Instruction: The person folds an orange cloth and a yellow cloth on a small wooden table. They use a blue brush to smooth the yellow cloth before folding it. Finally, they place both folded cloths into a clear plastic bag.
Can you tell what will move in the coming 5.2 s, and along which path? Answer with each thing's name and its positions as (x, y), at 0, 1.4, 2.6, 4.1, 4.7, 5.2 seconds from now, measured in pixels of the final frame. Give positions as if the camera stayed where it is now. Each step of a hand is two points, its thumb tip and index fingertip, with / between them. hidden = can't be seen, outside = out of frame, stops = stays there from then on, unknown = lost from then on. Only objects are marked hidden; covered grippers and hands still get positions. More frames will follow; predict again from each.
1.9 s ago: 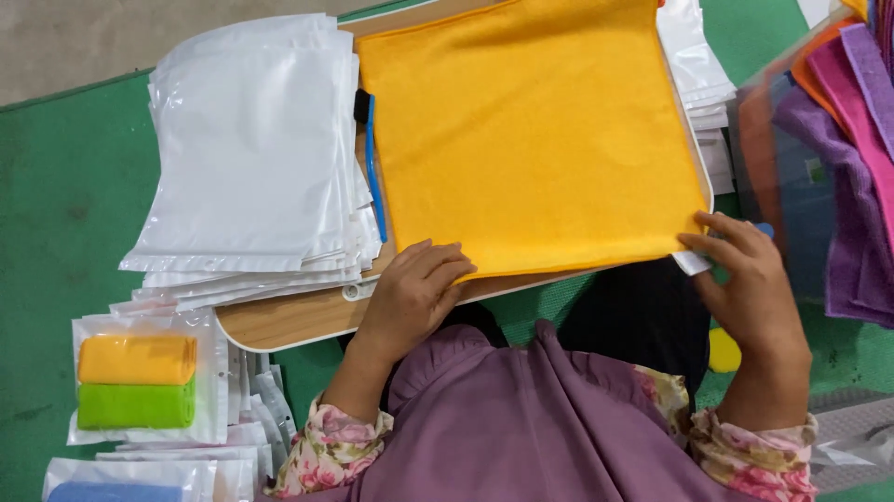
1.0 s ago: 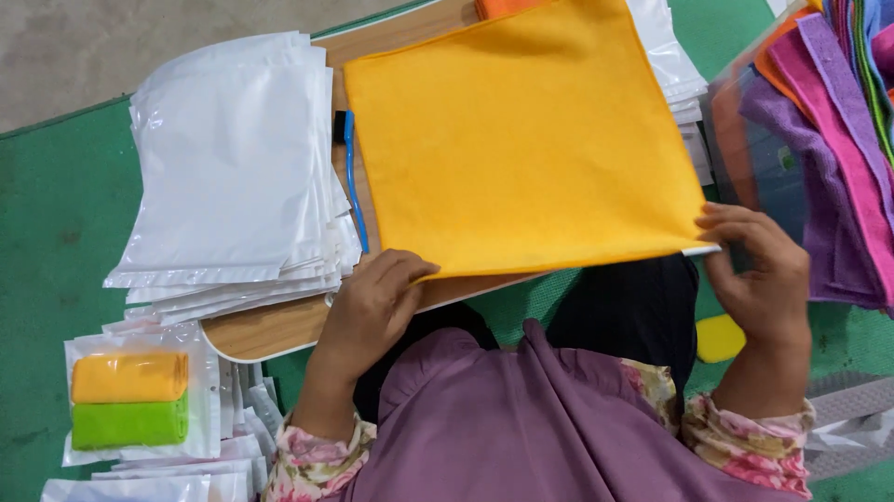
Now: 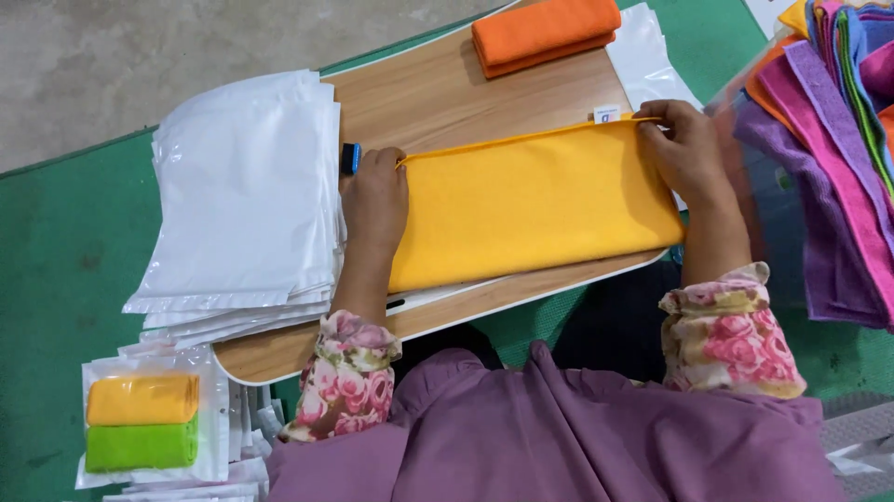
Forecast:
yellow cloth: (531, 204) (533, 182) (521, 189) (530, 171) (519, 188) (517, 187)
blue brush with black bristles: (351, 162) (351, 162) (351, 162) (366, 199) (535, 152) (534, 150)
left hand: (399, 169)/(400, 158) (361, 173)/(370, 163) (439, 313)/(426, 303) (463, 251)/(448, 213) (458, 224)/(424, 186) (459, 227)/(420, 187)
right hand: (645, 127)/(640, 113) (718, 104)/(716, 87) (671, 178)/(674, 166) (353, 167)/(377, 177) (547, 173)/(542, 152) (562, 184)/(535, 151)

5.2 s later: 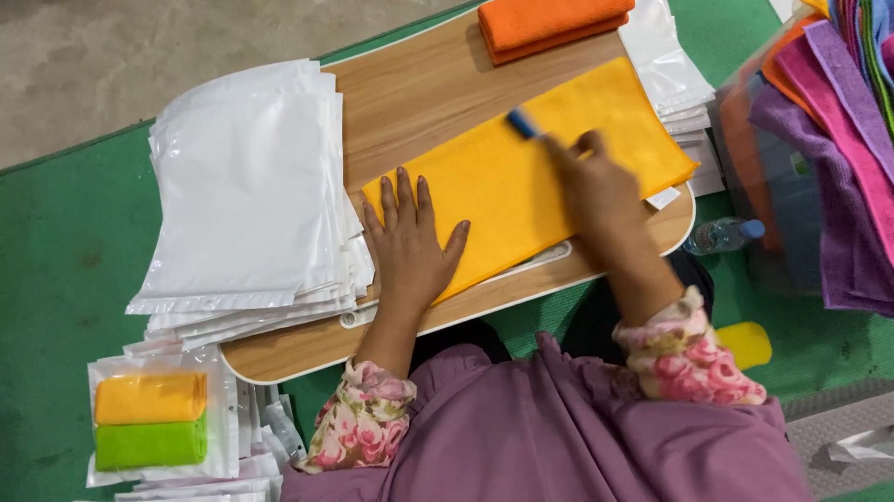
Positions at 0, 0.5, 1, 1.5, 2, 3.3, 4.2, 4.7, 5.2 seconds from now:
yellow cloth: (524, 179) (530, 168) (527, 168) (528, 168) (527, 169) (536, 162) (532, 177) (529, 174) (548, 158)
blue brush with black bristles: (542, 139) (528, 195) (549, 215) (564, 237) (606, 207) (390, 102) (396, 105) (357, 103) (364, 118)
left hand: (465, 220)/(425, 180) (477, 227)/(429, 179) (476, 225)/(431, 179) (477, 224)/(430, 179) (473, 222)/(431, 178) (460, 246)/(428, 199) (492, 186)/(467, 144) (433, 189)/(407, 159) (405, 202)/(385, 170)
right hand: (570, 174)/(542, 140) (556, 226)/(534, 198) (581, 250)/(557, 224) (609, 276)/(583, 258) (640, 259)/(626, 238) (423, 165)/(417, 128) (576, 140)/(594, 103) (576, 130)/(587, 86) (469, 201)/(470, 148)

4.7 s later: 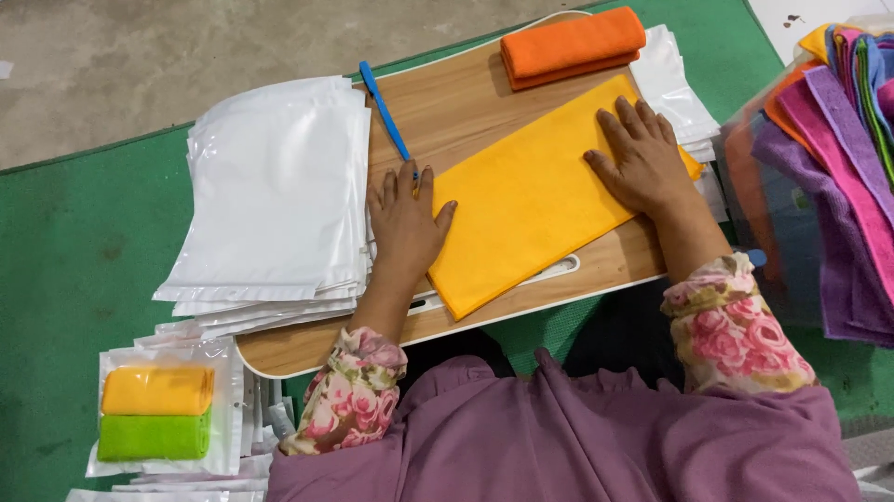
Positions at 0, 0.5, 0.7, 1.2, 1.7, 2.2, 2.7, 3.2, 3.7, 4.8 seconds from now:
yellow cloth: (542, 192) (562, 177) (547, 187) (545, 201) (540, 211) (568, 186) (545, 209) (597, 143) (550, 111) (509, 202)
left hand: (451, 201)/(428, 172) (424, 211)/(407, 180) (417, 210)/(404, 181) (408, 229)/(409, 209) (444, 231)/(447, 203) (483, 207)/(482, 170) (477, 236)/(472, 209) (481, 153)/(481, 131) outside (451, 246)/(416, 202)
right hand: (588, 154)/(599, 114) (485, 214)/(488, 165) (458, 333)/(438, 262) (470, 327)/(443, 302) (514, 321)/(472, 312) (622, 215)/(600, 194) (574, 246)/(574, 212) (688, 148)/(698, 123) outside (589, 222)/(601, 178)

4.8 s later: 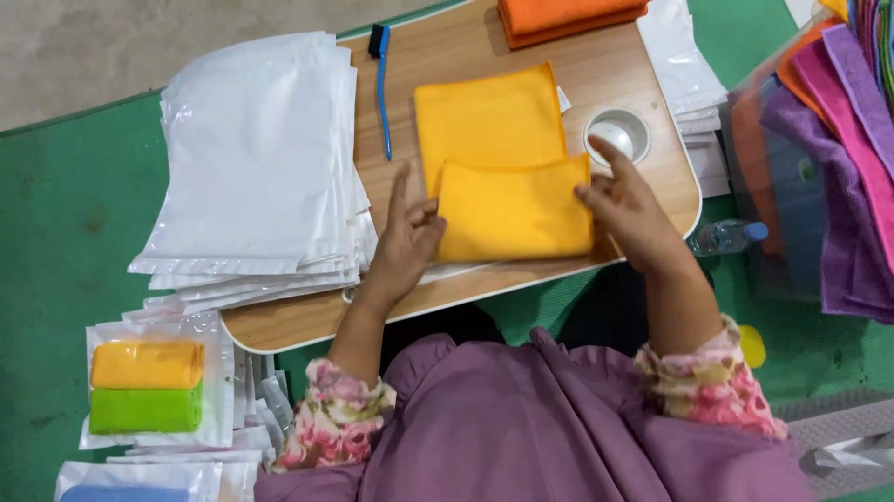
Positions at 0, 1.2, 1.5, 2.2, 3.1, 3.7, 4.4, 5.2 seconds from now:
yellow cloth: (503, 170) (492, 149) (488, 145) (498, 162) (492, 163) (487, 162) (492, 167) (501, 155)
left hand: (440, 217)/(404, 170) (492, 222)/(483, 180) (495, 224)/(483, 181) (441, 162)/(440, 157) (490, 204)/(480, 159) (491, 214)/(476, 167) (474, 167)/(455, 146) (421, 94)/(427, 77)
right hand: (586, 192)/(601, 145) (493, 201)/(490, 161) (491, 203)/(491, 162) (548, 157)/(555, 143) (533, 157)/(546, 119) (503, 180)/(508, 141) (509, 142)/(509, 117) (549, 83)/(541, 54)

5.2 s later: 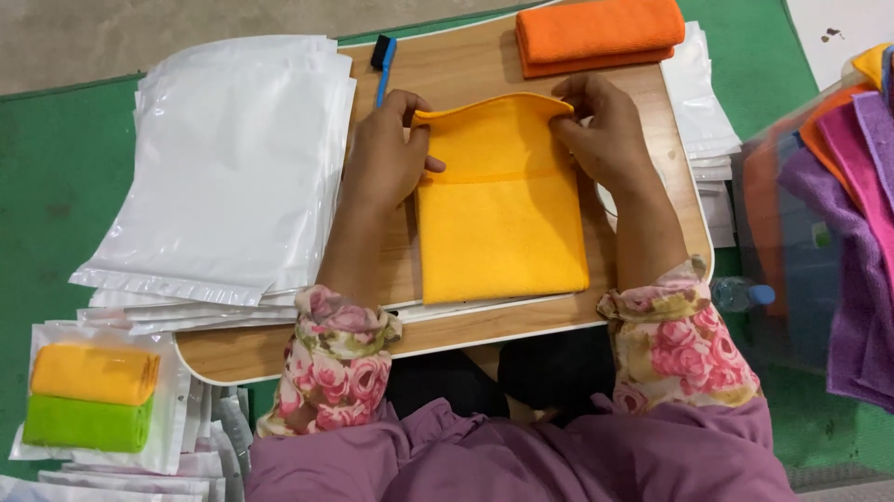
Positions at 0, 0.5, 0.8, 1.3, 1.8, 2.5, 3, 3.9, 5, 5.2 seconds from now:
yellow cloth: (499, 199) (499, 233) (497, 235) (493, 233) (495, 232) (494, 235) (492, 238) (490, 204) (494, 227) (497, 228)
left hand: (417, 127)/(425, 109) (421, 225)/(433, 198) (436, 215)/(428, 196) (431, 221)/(426, 197) (434, 222)/(431, 196) (428, 227)/(431, 200) (422, 231)/(434, 210) (407, 192)/(413, 172) (440, 246)/(408, 198) (442, 253)/(407, 206)
right hand: (558, 128)/(552, 96) (571, 193)/(560, 180) (562, 202)/(559, 195) (571, 189)/(570, 180) (566, 194)/(574, 172) (570, 206)/(566, 197) (567, 205)/(560, 197) (581, 166)/(563, 143) (567, 237)/(560, 229) (556, 236)/(576, 175)

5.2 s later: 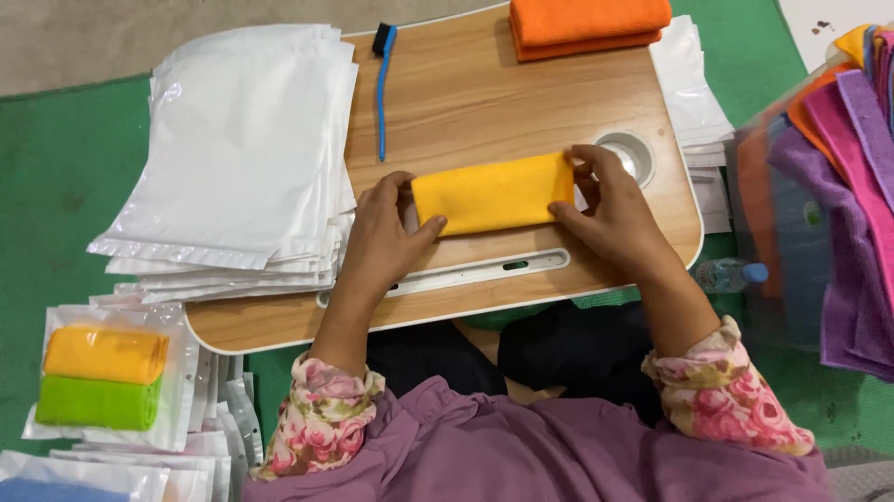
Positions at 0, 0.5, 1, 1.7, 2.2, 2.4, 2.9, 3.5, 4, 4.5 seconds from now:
yellow cloth: (493, 194) (554, 122) (612, 65) (602, 69) (597, 70) (596, 68) (592, 68) (605, 70) stops
blue brush with black bristles: (381, 91) (381, 91) (381, 91) (381, 91) (381, 91) (381, 91) (381, 91) (417, 82) (457, 87) (458, 78)
left hand: (441, 222)/(408, 179) (485, 147)/(460, 95) (557, 85)/(542, 59) (575, 72)/(564, 26) (579, 70)/(565, 23) (580, 66)/(565, 26) (563, 68)/(545, 26) (460, 113)/(432, 91) (481, 106)/(457, 75) (296, 234)/(257, 197)
right hand: (551, 205)/(569, 146) (618, 134)/(658, 68) (671, 66)/(668, 60) (595, 34)/(603, 3) (597, 33)/(605, 3) (593, 31)/(604, 10) (595, 29)/(608, 12) (463, 162)/(460, 130) (480, 144)/(472, 116) (489, 126)/(479, 109)

